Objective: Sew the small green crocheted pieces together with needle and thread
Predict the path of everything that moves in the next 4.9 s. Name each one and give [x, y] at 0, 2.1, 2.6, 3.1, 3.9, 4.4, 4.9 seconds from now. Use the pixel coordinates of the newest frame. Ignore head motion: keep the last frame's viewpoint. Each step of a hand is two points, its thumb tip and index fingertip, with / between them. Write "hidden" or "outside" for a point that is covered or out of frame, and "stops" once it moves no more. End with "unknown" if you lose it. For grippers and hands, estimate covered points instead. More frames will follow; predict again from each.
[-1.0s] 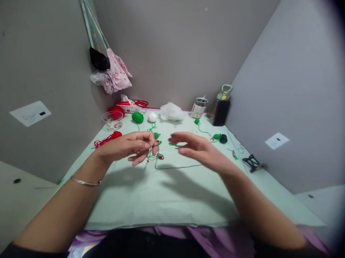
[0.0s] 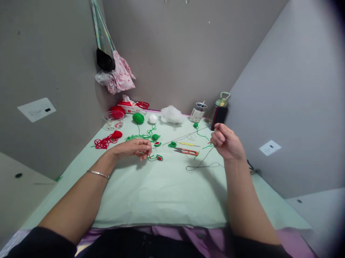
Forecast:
long black thread: [194, 133] [176, 194] [176, 176] [162, 178] [173, 177] stops
right hand: [219, 124]/[216, 128] [221, 171]/[211, 176] [194, 156]/[192, 157] [177, 181]/[177, 186] [176, 156]/[176, 156] [173, 151]/[167, 144] [166, 156]/[168, 161]

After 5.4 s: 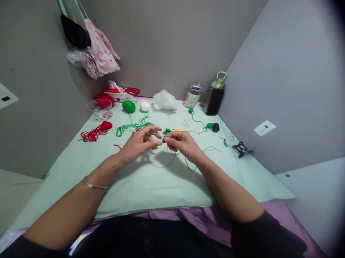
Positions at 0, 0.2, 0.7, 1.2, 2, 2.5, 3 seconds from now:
long black thread: [168, 164] [168, 164] [169, 164] [169, 164] [160, 121] [164, 141] [158, 129]
left hand: [162, 142]/[161, 131] [163, 143]/[162, 133] [161, 138]/[160, 132] [162, 141]/[162, 134] [109, 105]/[108, 107] [143, 123]/[140, 126] [124, 110]/[121, 113]
right hand: [164, 138]/[165, 144] [163, 138]/[165, 144] [162, 140]/[163, 147] [164, 139]/[164, 144] [178, 127]/[175, 132] [171, 134]/[172, 142] [174, 134]/[174, 142]

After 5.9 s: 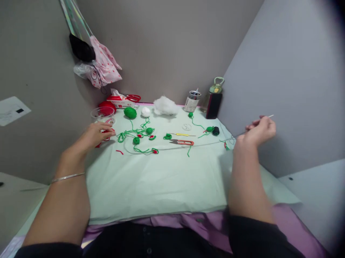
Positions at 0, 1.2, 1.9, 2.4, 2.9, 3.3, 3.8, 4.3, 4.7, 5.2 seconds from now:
long black thread: [197, 145] [158, 144] [163, 150] [164, 149] [164, 150] [163, 151] [164, 150] stops
metal sewing needle: [271, 116] [159, 136] [161, 138] [163, 135] [180, 122] [176, 124] [171, 128] [177, 124] [181, 122] [176, 124]
small green crocheted piece: [136, 141] [136, 141] [136, 141] [136, 141] [136, 141] [136, 142] [142, 130] [133, 120] stops
left hand: [122, 132]/[116, 133] [153, 134]/[153, 134] [163, 146]/[158, 149] [153, 135]/[144, 137] [133, 143]/[135, 146] [138, 143]/[138, 139] [141, 134]/[139, 127] [138, 133]/[139, 132] [149, 132]/[151, 127] [150, 124]/[153, 127]
right hand: [262, 120]/[261, 118] [164, 141]/[162, 143] [164, 141]/[164, 145] [164, 139]/[165, 143] [180, 126]/[175, 127] [171, 133]/[167, 134] [172, 133]/[172, 136] [184, 123]/[184, 127] [181, 125]/[181, 129] [175, 128]/[175, 133]

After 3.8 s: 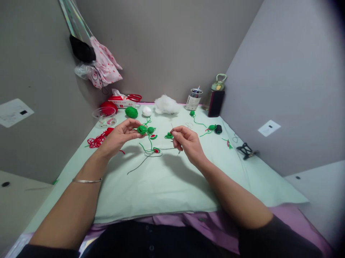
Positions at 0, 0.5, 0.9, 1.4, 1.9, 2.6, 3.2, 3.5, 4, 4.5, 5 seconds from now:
long black thread: [165, 149] [166, 149] [165, 149] [167, 149] [144, 161] [170, 148] [167, 150] [167, 148] [169, 149] [165, 149] [165, 148]
metal sewing needle: [171, 127] [177, 123] [182, 121] [176, 123] [175, 124] [172, 126] [166, 137] [166, 137] [168, 135] [164, 139] [164, 139]
small green crocheted piece: [142, 130] [132, 119] stops
small green crocheted ball: [150, 130] [150, 130] [150, 131] [153, 126] [159, 132] [158, 135] [162, 140] [162, 139] [162, 137] [156, 135] [157, 134]
left hand: [141, 133]/[139, 126] [138, 133]/[140, 131] [150, 131]/[152, 126] [151, 123]/[153, 126] [157, 134]/[157, 129] [155, 131]/[158, 130] [165, 141]/[158, 137] [165, 143]/[157, 138] [159, 133]/[163, 131] [155, 130]/[160, 132] [158, 135]/[159, 127]
right hand: [172, 132]/[172, 135] [184, 122]/[185, 125] [181, 123]/[181, 127] [176, 127]/[176, 132] [162, 146]/[162, 149] [175, 132]/[172, 132] [168, 140]/[165, 141] [168, 139]/[165, 140] [170, 136]/[169, 135] [167, 141]/[164, 144] [168, 141]/[166, 145]

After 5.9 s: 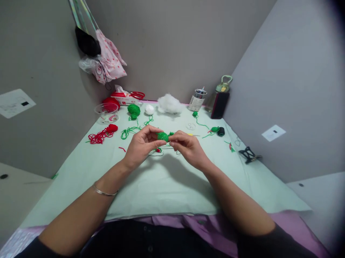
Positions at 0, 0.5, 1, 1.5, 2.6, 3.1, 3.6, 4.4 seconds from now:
long black thread: [167, 148] [175, 152] [168, 149] [169, 148] [161, 155] [160, 155] [180, 152] [178, 154]
metal sewing needle: [169, 141] [170, 142] [175, 136] [171, 139] [174, 143] [173, 142] [175, 143] [175, 145]
small green crocheted ball: [163, 137] [165, 141] [170, 134] [165, 139] [168, 142] [168, 141] [169, 142] [169, 144]
left hand: [168, 142]/[162, 134] [171, 148]/[162, 138] [145, 120]/[143, 132] [166, 141]/[169, 136] [171, 146]/[170, 140] [171, 145]/[168, 140] [173, 148]/[170, 141] [173, 149]/[171, 143]
right hand: [170, 142]/[166, 143] [167, 144]/[170, 144] [176, 137]/[176, 139] [173, 140]/[171, 142] [174, 144]/[171, 142] [172, 144]/[173, 143] [172, 144]/[171, 143] [174, 148]/[174, 146]

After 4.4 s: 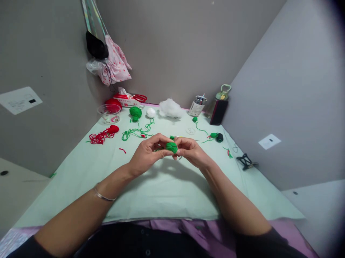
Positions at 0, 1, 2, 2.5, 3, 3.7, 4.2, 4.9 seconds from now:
long black thread: [179, 158] [178, 158] [174, 157] [188, 141] [171, 145] [197, 116] [167, 149] [172, 153]
metal sewing needle: [177, 148] [175, 148] [169, 145] [213, 121] [198, 119] [273, 120] [167, 138] [167, 142]
small green crocheted ball: [171, 148] [171, 147] [166, 146] [163, 141] [155, 133] [120, 114] [159, 139] [161, 140]
left hand: [175, 153]/[173, 147] [173, 153]/[171, 148] [170, 151]/[170, 146] [165, 144]/[165, 138] [158, 136]/[158, 130] [126, 115]/[121, 112] [162, 140]/[163, 134] [166, 145]/[169, 137]
right hand: [176, 152]/[175, 150] [174, 149]/[170, 142] [172, 148]/[169, 148] [219, 120]/[216, 124] [203, 124]/[199, 127] [268, 120]/[264, 128] [174, 138]/[165, 140] [174, 144]/[166, 145]

